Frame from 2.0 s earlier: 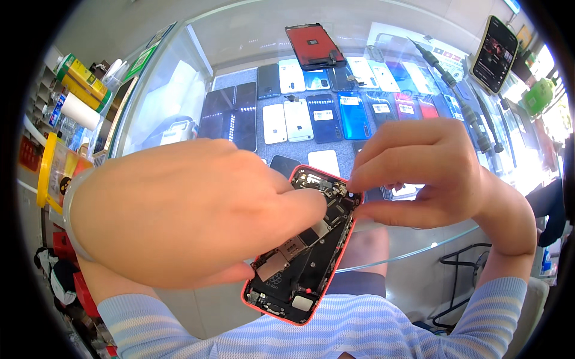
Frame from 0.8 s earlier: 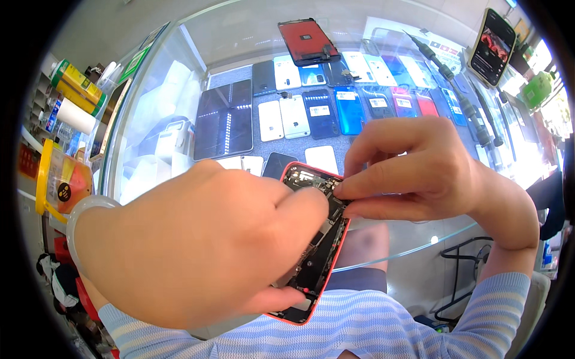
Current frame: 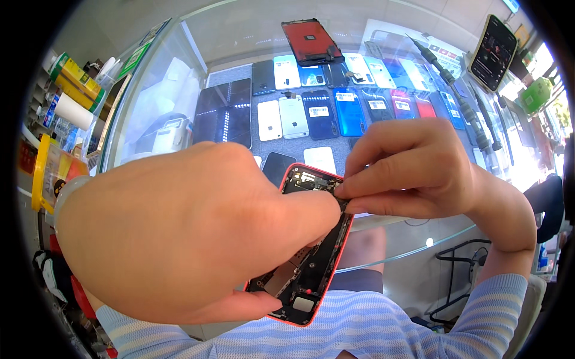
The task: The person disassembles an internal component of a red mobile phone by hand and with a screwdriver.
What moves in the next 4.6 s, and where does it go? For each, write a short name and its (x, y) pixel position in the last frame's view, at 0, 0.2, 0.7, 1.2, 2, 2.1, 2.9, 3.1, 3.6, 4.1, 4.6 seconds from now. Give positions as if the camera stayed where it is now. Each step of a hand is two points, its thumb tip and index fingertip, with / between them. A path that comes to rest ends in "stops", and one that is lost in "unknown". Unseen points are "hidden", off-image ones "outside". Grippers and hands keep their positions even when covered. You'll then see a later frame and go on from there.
opened red phone housing with battery: (299, 244) (299, 243) (300, 243) (298, 242) (301, 247) (299, 248) (299, 255) (299, 256) (300, 257) (300, 262) (312, 249)
phone logic board: (305, 247) (306, 245) (310, 243) (313, 242) (320, 258) (318, 260) (322, 254) (317, 262) (317, 277) (329, 270) (330, 249)
left hand: (257, 296)/(279, 248) (266, 305)/(284, 251) (298, 312)/(309, 261) (279, 312)/(289, 264) (300, 301)/(305, 251) (293, 298)/(298, 253) (290, 269)/(301, 245) (297, 275)/(314, 252) (288, 263)/(313, 235) (298, 286)/(335, 259) (310, 280)/(345, 242)
right hand: (354, 209)/(343, 192) (354, 209)/(342, 191) (360, 206)/(350, 190) (347, 201)/(339, 187) (355, 233)/(350, 219) (359, 273)/(344, 264) (377, 263)/(345, 300) (376, 261)/(347, 298) (365, 269)/(352, 291) (389, 259)/(374, 273) (511, 65)/(504, 58)

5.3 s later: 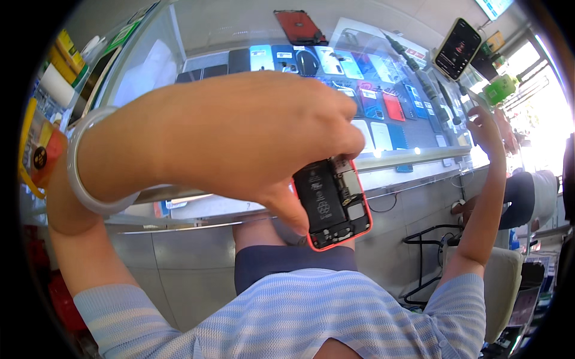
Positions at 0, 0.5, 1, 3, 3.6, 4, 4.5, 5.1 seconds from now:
opened red phone housing with battery: (325, 187) (328, 190) (327, 189) (326, 192) (323, 192) (323, 179) (313, 179) (315, 179)
phone logic board: (344, 171) (352, 183) (351, 181) (352, 184) (348, 185) (346, 181) (329, 159) (331, 157)
metal tweezers: hidden (511, 169) (420, 248) (383, 254) (392, 263) (468, 183) (449, 153) (424, 120)
left hand: (297, 213)/(334, 161) (303, 222)/(336, 177) (304, 222)/(321, 172) (324, 181)/(348, 171) (317, 179)/(344, 173) (276, 229)/(332, 173) (291, 226)/(331, 183) (306, 208)/(327, 167)
right hand: (470, 125)/(470, 116) (519, 175)/(511, 157) (416, 288)/(428, 251) (362, 267)/(380, 269) (379, 282)/(394, 280) (450, 171)/(456, 154) (404, 182)/(421, 127) (351, 226)/(352, 185)

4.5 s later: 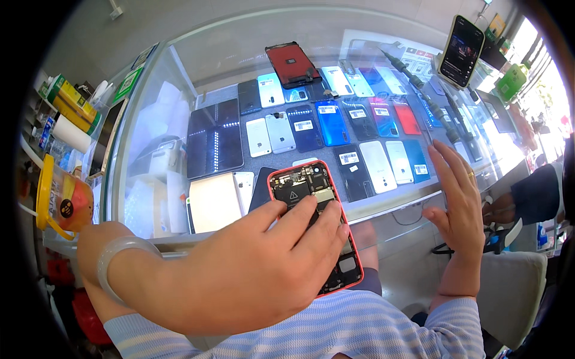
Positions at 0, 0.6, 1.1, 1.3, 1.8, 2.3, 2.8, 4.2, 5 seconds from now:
opened red phone housing with battery: (314, 229) (316, 229) (317, 229) (317, 229) (327, 236) (326, 235) (321, 236) (316, 236) (322, 235)
phone logic board: (329, 208) (330, 206) (333, 210) (333, 213) (347, 228) (339, 207) (334, 207) (328, 206) (339, 232)
metal tweezers: (456, 188) (431, 153) stops
left hand: (296, 271)/(331, 232) (308, 255)/(325, 218) (323, 250)/(327, 221) (333, 258)/(333, 229) (330, 269)/(333, 246) (333, 249)/(331, 223) (325, 251)/(325, 225) (326, 232)/(337, 213) (310, 256)/(318, 202)
right hand: (412, 216)/(430, 153) (351, 270)/(352, 232) (348, 292)/(357, 239) (352, 296)/(359, 243) (359, 295)/(364, 264) (367, 295)/(360, 220) (364, 296)/(356, 225) (359, 294)/(366, 234) (360, 294)/(362, 230)

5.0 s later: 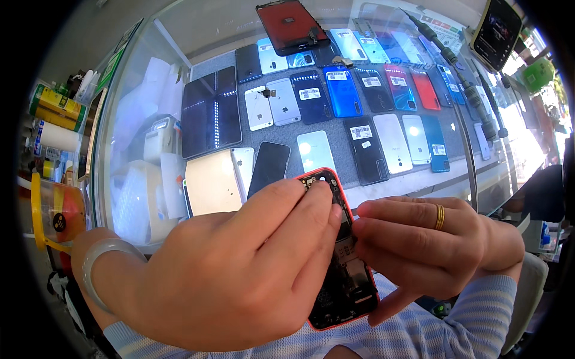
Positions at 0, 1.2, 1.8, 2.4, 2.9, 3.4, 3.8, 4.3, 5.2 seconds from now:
phone logic board: (346, 247) (344, 217) (348, 219) (349, 220) (348, 219) (349, 220) (349, 211) (351, 214) (357, 217)
left hand: (310, 276)/(321, 214) (310, 274)/(325, 240) (332, 262)/(331, 243) (338, 265)/(336, 242) (334, 262)/(330, 235) (340, 264)/(342, 236) (343, 255)/(348, 228) (332, 261)/(343, 228) (333, 261)/(349, 225)
right hand: (364, 312)/(375, 246) (365, 307)/(369, 231) (358, 316)/(364, 223) (360, 316)/(370, 226) (359, 314)/(368, 228) (365, 314)/(376, 228) (361, 318)/(378, 232) (365, 220)/(360, 176) (342, 176)/(325, 170)

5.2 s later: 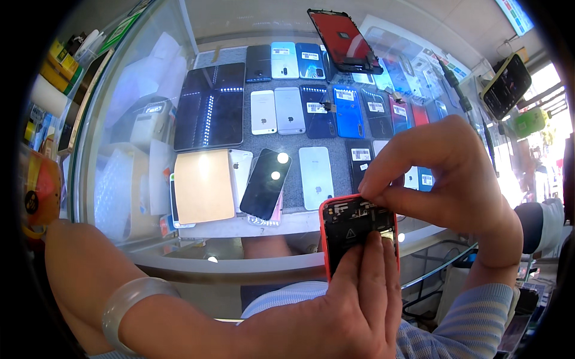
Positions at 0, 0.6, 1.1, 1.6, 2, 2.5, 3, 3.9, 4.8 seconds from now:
opened red phone housing with battery: (361, 262) (359, 262) (357, 262) (356, 261) (356, 261) (354, 261) (352, 259) stops
phone logic board: (386, 239) (385, 239) (384, 239) (384, 239) (384, 239) (382, 238) (380, 232) (380, 250) (377, 254)
left hand: (349, 279)/(378, 245) (354, 276)/(380, 245) (357, 275)/(374, 247) (374, 274)/(370, 249) (373, 270)/(363, 249) (366, 273)/(366, 249) (344, 279)/(374, 247) (294, 298)/(343, 245) (300, 290)/(346, 246)
right hand: (379, 200)/(369, 193) (391, 216)/(381, 197) (390, 216)/(380, 199) (385, 209)/(376, 202) (387, 215)/(382, 206) (393, 229)/(388, 208) (390, 218)/(386, 204) (411, 270)/(405, 256) (405, 269)/(403, 261)

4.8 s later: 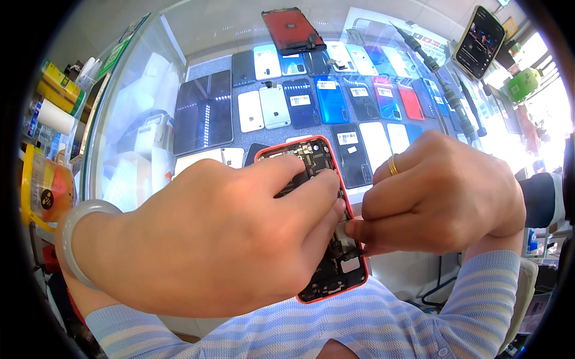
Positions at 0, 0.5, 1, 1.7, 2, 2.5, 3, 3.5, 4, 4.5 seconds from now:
opened red phone housing with battery: (312, 219) (310, 220) (318, 221) (322, 220) (319, 220) (312, 225) (309, 230) (318, 226) (322, 227) (317, 222)
left hand: (266, 255)/(305, 208) (269, 252)/(306, 208) (270, 267)/(272, 203) (273, 259)/(305, 200) (243, 255)/(287, 204) (238, 250)/(266, 222) (259, 243)/(265, 226) (256, 221)/(256, 207) (260, 238)/(309, 201) (256, 256)/(313, 198)
right hand: (379, 234)/(371, 222) (365, 196)/(360, 187) (362, 194)/(357, 183) (379, 235)/(372, 225) (389, 230)/(378, 228) (430, 188)/(406, 157) (430, 247)/(396, 189) (429, 100)/(397, 129) (427, 107)/(393, 131) (505, 84)/(451, 74)

